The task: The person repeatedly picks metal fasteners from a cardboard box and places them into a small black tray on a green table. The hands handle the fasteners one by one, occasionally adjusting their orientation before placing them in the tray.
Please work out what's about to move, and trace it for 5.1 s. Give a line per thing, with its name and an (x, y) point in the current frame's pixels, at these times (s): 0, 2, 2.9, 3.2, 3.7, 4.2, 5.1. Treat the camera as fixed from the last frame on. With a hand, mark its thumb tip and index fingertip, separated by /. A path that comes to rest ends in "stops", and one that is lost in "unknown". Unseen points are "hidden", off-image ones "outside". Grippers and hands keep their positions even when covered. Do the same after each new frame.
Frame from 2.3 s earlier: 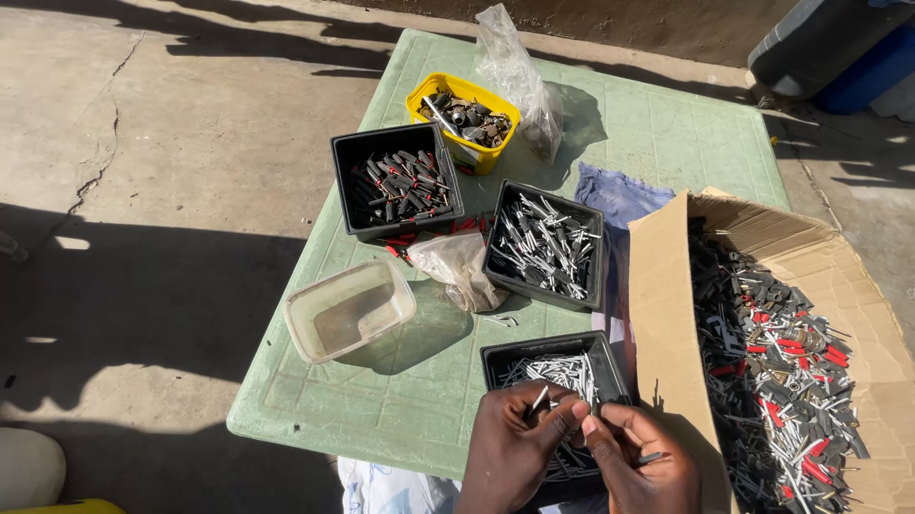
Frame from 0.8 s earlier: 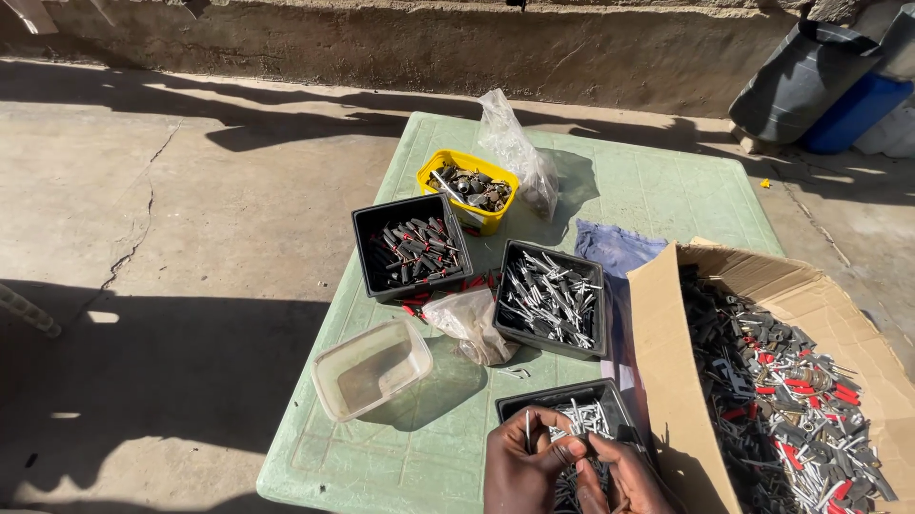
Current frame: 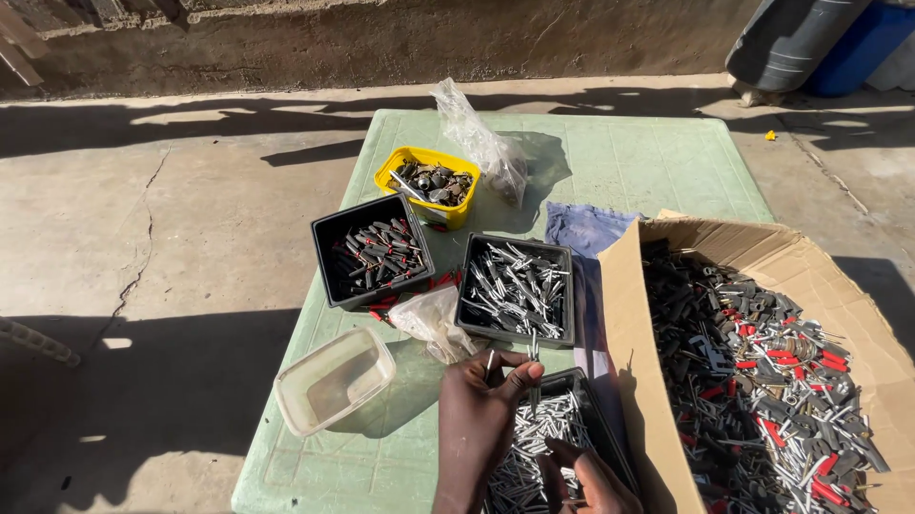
thin dark metal rod: hidden outside (770, 407) (833, 445) (836, 447) (837, 449) hidden
left hand: (539, 365)/(535, 373) (564, 447)/(546, 459) (560, 456)/(540, 464) stops
right hand: (546, 452)/(550, 444) outside/(747, 503) (762, 409)/(733, 387) (793, 447)/(806, 404) (836, 464)/(819, 440) (911, 481)/(874, 484) (885, 482)/(837, 476)

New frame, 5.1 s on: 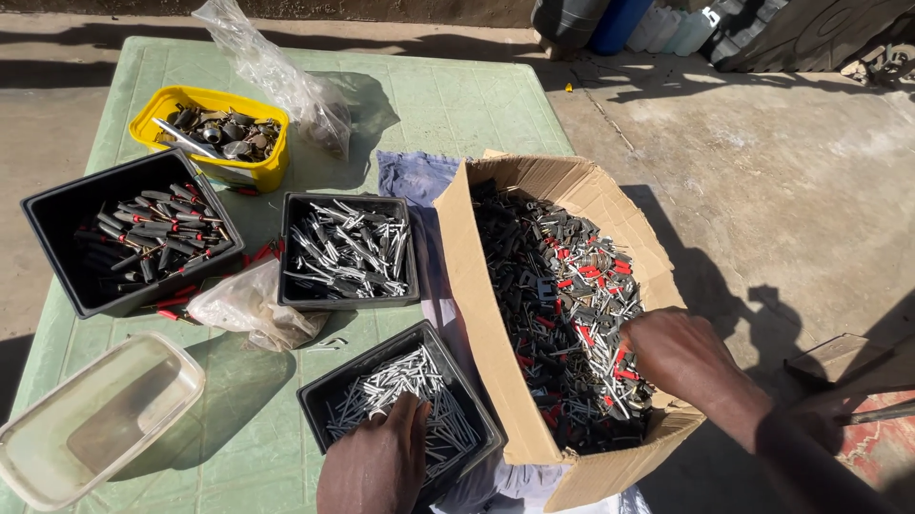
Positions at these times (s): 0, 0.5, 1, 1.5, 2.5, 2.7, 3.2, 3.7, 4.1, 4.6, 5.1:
thin dark metal rod: hidden hidden hidden (616, 374) (638, 356) (641, 332) (614, 349) (617, 326) (564, 369) (411, 408) hidden
left hand: (424, 413)/(408, 426) (425, 412)/(407, 427) (425, 410)/(406, 426) (423, 412)/(409, 426) (409, 401)/(415, 415) (415, 406)/(405, 428) (434, 408)/(407, 434) (436, 412)/(411, 429) (414, 412)/(412, 434) (429, 443)/(438, 445) (412, 420)/(400, 428)
right hand: (667, 352)/(638, 357) (631, 336)/(631, 353) (634, 338)/(625, 351) (603, 395)/(606, 371) (633, 355)/(622, 357) (632, 346)/(634, 369) (612, 330)/(606, 330) (616, 321)/(610, 331) (564, 390)/(565, 404) (430, 423)/(430, 423) (655, 373)/(650, 379)

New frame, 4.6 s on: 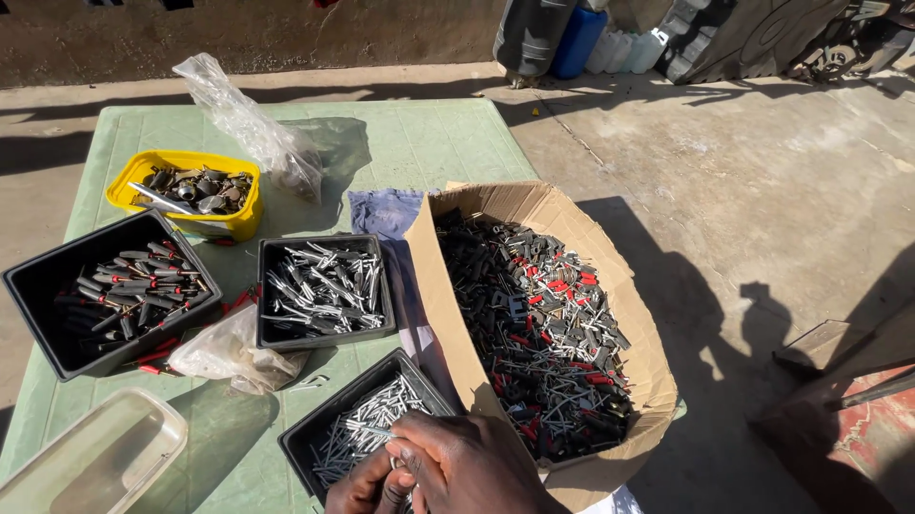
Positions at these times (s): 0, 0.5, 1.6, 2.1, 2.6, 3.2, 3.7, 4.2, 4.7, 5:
thin dark metal rod: (383, 434) hidden hidden hidden hidden hidden hidden (589, 316) (581, 310) (589, 330)
left hand: (410, 468)/(421, 471) (395, 449)/(385, 458) (398, 450)/(387, 465) (396, 451)/(386, 462) (399, 450)/(386, 464) (400, 450)/(387, 463) (400, 450)/(387, 462) (398, 452)/(389, 459) (403, 450)/(390, 459) (401, 446)/(393, 451)
right hand: (402, 447)/(403, 447) (623, 378)/(619, 384) (598, 372)/(588, 370) (588, 326)/(607, 327) (599, 354)/(592, 351) (601, 352)/(614, 355) (597, 336)/(595, 337) (585, 329)/(591, 326) (559, 324)/(570, 322) (557, 357)/(565, 338)

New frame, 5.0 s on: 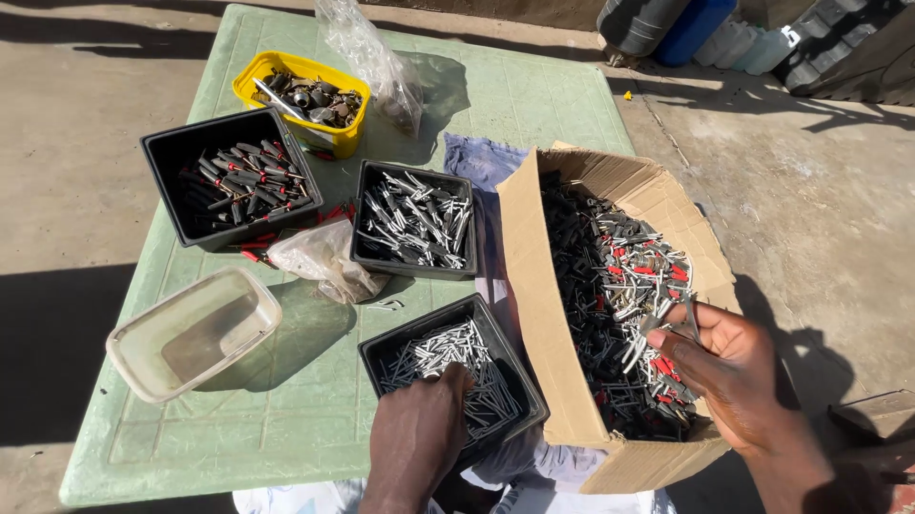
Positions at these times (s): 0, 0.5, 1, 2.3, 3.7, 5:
thin dark metal rod: (692, 320) (491, 334) (509, 348) (492, 347) (497, 426) (490, 404)
black connector with metal pins: (650, 327) (445, 350) (378, 348) (387, 343) (407, 369) (407, 367)
left hand: (465, 385)/(455, 387) (441, 353)/(449, 358) (382, 343)/(380, 380) (396, 349)/(399, 382) (377, 360)/(418, 373) (388, 372)/(423, 374)
right hand: (648, 339)/(660, 322) (456, 356)/(461, 345) (511, 377)/(501, 373) (501, 364)/(496, 352) (470, 428)/(463, 407) (469, 402)/(465, 390)

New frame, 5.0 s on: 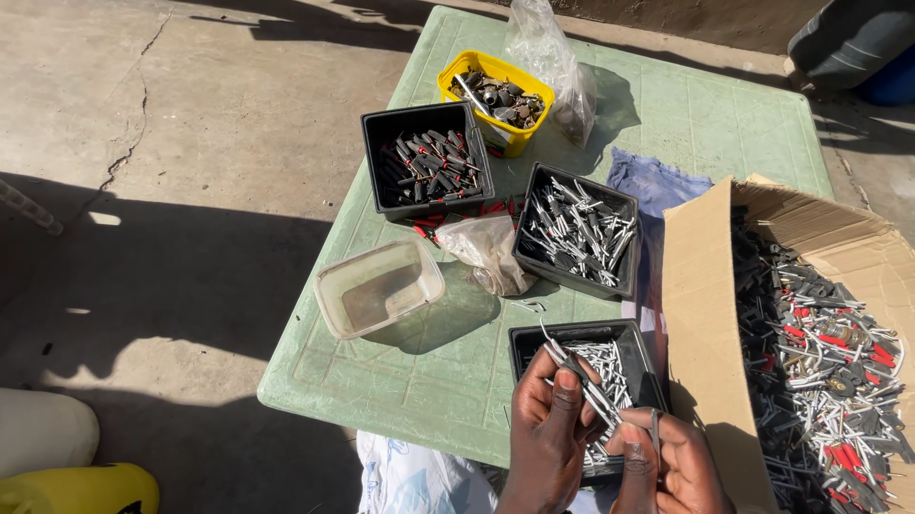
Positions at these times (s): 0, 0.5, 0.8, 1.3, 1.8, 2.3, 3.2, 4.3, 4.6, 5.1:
thin dark metal rod: (655, 433) (660, 413) (635, 431) (626, 424) (660, 422) (702, 421) (679, 391) (689, 401) (672, 418) (653, 410)
black connector with metal pins: (575, 371) (584, 377) (576, 369) (586, 370) (591, 378) (615, 386) (638, 401) (619, 403) (606, 395) (606, 389)
silver metal pin: hidden hidden hidden hidden hidden hidden hidden (582, 400) (561, 388) (565, 391)
left hand: (568, 371)/(592, 382) (579, 383)/(597, 392) (574, 371)/(590, 387) (584, 368)/(605, 393) (590, 374)/(601, 402) (625, 395)/(608, 426) (655, 415)/(665, 426) (634, 397)/(604, 423) (607, 377)/(578, 407) (605, 384)/(615, 390)
right hand: (633, 424)/(625, 411) (633, 423)/(627, 415) (606, 422)/(616, 406) (615, 426)/(614, 403) (607, 433)/(616, 404) (653, 408)/(636, 380) (646, 386)/(633, 393) (660, 394)/(628, 378) (623, 406)/(624, 388) (607, 415)/(598, 384)

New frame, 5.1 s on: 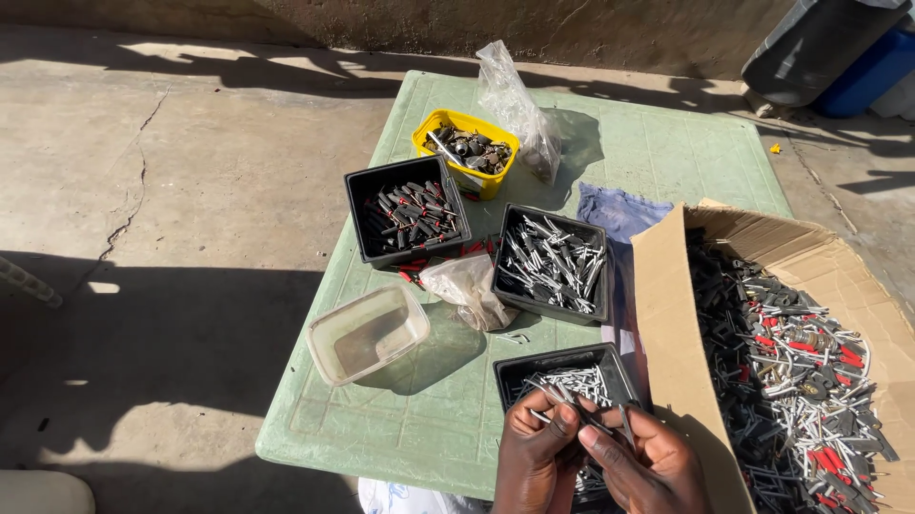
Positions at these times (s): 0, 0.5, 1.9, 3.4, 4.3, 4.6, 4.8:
thin dark metal rod: (628, 427) (630, 433) (626, 446) (593, 328) (785, 398) (880, 433) outside
black connector with metal pins: (580, 410) (580, 417) (585, 413) (563, 319) hidden hidden hidden
silver metal pin: (540, 415) (540, 417) (542, 421) (504, 406) (477, 393) hidden hidden
left hand: (574, 405)/(587, 410) (575, 412)/(592, 418) (583, 406)/(600, 401) (533, 376)/(555, 357) (494, 376)/(507, 370) (565, 398)/(557, 414) (566, 407)/(550, 383)
right hand: (585, 436)/(576, 407) (586, 444)/(583, 437) (590, 430)/(588, 415) (578, 337)/(580, 317) (821, 388)/(768, 374) unknown

